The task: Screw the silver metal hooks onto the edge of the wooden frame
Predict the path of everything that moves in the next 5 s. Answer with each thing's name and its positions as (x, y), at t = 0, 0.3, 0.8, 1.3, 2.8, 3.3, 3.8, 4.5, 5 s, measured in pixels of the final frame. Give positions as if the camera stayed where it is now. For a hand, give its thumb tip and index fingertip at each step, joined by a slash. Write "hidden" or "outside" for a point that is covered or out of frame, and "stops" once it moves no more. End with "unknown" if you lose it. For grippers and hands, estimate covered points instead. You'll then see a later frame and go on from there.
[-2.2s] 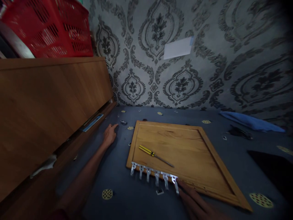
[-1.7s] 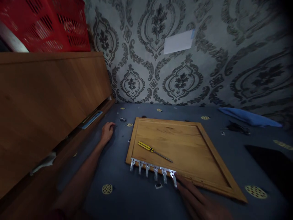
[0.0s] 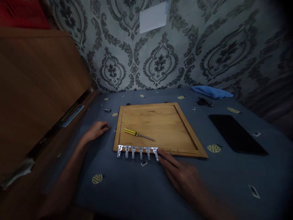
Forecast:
left hand: (109, 128)/(110, 130) (110, 126)/(109, 129) (117, 130)/(116, 132) (120, 129)/(117, 132) (157, 146)/(158, 150) (158, 148)/(159, 150) (159, 158)/(157, 148) (160, 163)/(155, 152) (158, 163)/(154, 151)

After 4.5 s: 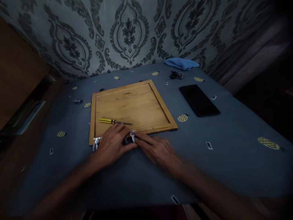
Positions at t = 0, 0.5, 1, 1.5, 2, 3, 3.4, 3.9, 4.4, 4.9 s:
yellow and black screwdriver: (113, 122) (113, 122) (113, 122) (113, 122) (106, 121) (144, 113) (142, 115) (137, 119) (127, 118) (126, 119)
right hand: (142, 144)/(132, 140) (141, 141)/(131, 136) (140, 141)/(130, 136) (141, 140)/(131, 137) (109, 123)/(105, 114) (144, 106)/(147, 109) (140, 110)/(144, 111) (134, 119)/(137, 117) (122, 123)/(125, 118) (122, 124)/(124, 116)

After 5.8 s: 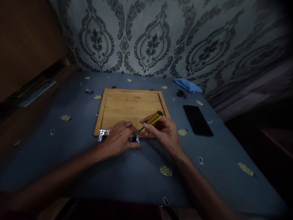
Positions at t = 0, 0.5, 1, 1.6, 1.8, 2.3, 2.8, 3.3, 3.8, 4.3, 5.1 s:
right hand: (141, 123)/(143, 123) (150, 120)/(148, 118) (151, 120)/(149, 119) (148, 123)/(146, 120) (146, 124)/(145, 122) (146, 125)/(144, 121) (148, 123)/(149, 122) (145, 123)/(150, 126) stops

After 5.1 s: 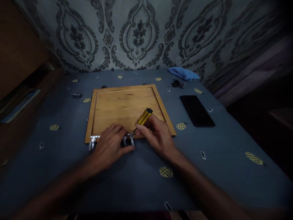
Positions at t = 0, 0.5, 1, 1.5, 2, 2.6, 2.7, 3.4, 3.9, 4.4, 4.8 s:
yellow and black screwdriver: (142, 120) (143, 120) (143, 120) (143, 119) (144, 119) (150, 115) (151, 115) (150, 120) (148, 120) (149, 121) (147, 123)
right hand: (135, 124)/(142, 129) (135, 124)/(142, 129) (137, 124)/(142, 129) (138, 124)/(141, 126) (140, 123)/(143, 127) (141, 120)/(146, 124) (141, 121)/(147, 124) (143, 122)/(142, 125) (142, 123)/(140, 123) (141, 124)/(139, 124) (136, 125)/(140, 123)

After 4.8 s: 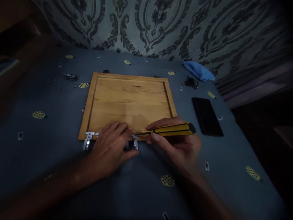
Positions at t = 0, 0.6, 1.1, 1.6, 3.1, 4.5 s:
yellow and black screwdriver: (165, 131) (162, 126) (151, 122) (153, 122) (162, 126) (149, 121)
right hand: (149, 131)/(154, 129) (150, 128)/(150, 124) (143, 127)/(142, 122) (145, 129)/(143, 120) (149, 130)/(155, 127) (140, 128)/(146, 125)

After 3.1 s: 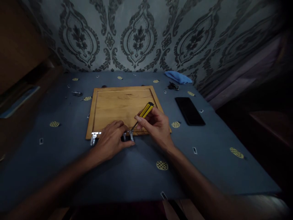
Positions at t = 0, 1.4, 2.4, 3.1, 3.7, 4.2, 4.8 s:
yellow and black screwdriver: (143, 115) (135, 113) (137, 113) stops
right hand: (134, 117)/(140, 118) (129, 116)/(134, 117) (131, 116)/(135, 116) (133, 115)/(140, 117) (132, 117)/(134, 117) (130, 118)/(135, 116) (132, 117)/(132, 115)

